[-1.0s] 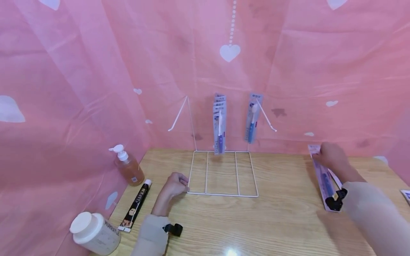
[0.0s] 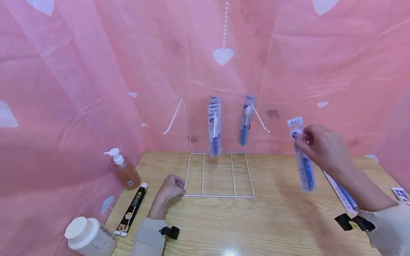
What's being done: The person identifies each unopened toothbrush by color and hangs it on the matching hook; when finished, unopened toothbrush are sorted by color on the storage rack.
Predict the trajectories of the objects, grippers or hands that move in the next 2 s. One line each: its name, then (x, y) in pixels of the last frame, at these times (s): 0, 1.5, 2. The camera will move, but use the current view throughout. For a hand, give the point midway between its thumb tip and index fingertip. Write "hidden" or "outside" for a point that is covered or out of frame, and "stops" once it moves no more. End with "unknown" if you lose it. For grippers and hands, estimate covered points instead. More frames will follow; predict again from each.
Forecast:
packaged blue toothbrush: (302, 156) (261, 151) hidden
right hand: (308, 139) (270, 137) unknown

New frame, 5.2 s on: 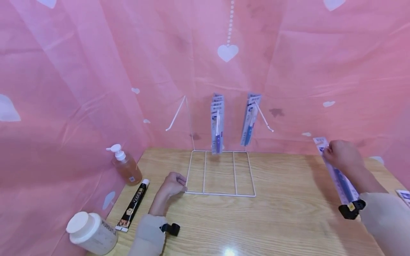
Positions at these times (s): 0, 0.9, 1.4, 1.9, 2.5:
packaged blue toothbrush: (336, 173) (306, 153) (292, 162) (278, 159) (259, 136)
right hand: (336, 152) (310, 134) (296, 142) (282, 141) (268, 125)

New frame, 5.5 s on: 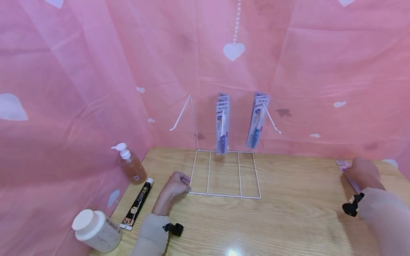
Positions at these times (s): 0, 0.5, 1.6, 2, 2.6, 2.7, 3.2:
packaged blue toothbrush: (356, 182) (360, 183) (340, 158) (315, 155) (288, 163) (286, 163) (272, 151)

